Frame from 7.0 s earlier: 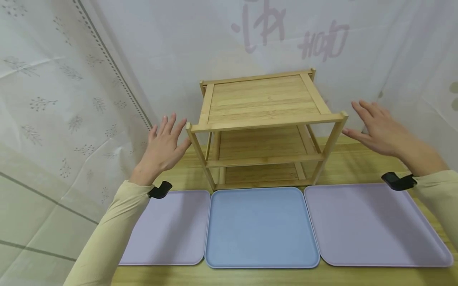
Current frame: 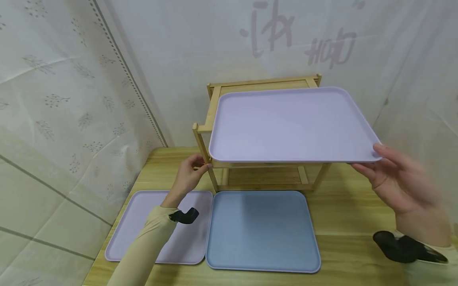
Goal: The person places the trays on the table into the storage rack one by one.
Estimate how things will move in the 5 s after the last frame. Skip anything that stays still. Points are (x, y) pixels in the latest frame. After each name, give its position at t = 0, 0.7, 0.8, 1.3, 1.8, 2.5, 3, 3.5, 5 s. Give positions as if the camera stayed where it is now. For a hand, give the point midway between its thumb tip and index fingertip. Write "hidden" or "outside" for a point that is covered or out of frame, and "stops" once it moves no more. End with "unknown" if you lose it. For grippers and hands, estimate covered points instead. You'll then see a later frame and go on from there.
lavender plastic tray: (288, 124) (272, 119) (273, 119) (273, 115) (271, 113) (268, 101) (267, 98) stops
right hand: (365, 139) (338, 132) (337, 131) (340, 134) (330, 143) (321, 124) (319, 119) (318, 116) (343, 119)

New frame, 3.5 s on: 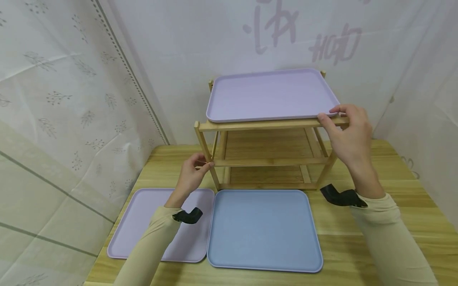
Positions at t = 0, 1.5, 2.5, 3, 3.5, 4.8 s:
right hand: (322, 114) (348, 118) (329, 189) (313, 225) (308, 230) (312, 233)

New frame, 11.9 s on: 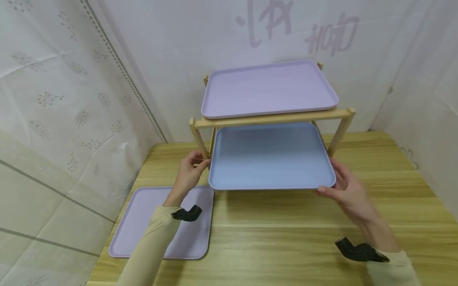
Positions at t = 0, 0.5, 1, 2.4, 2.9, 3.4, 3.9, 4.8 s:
blue plastic tray: (270, 153) (270, 152) (269, 149) (266, 133) stops
right hand: (318, 173) (316, 189) (314, 185) (304, 158) (302, 155) (302, 153) (303, 152) (333, 148)

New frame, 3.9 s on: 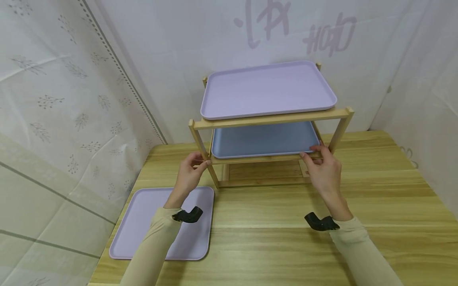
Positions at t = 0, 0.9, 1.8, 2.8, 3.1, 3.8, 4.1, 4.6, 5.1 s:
lavender plastic tray: (165, 223) (165, 223) (165, 223) (165, 223) (166, 223) (167, 223) (166, 223) (168, 223) (174, 222)
left hand: (203, 159) (203, 159) (201, 162) (119, 221) (117, 223) (114, 228) (114, 229) (114, 228) (120, 223)
right hand: (302, 152) (332, 148) (324, 151) stops

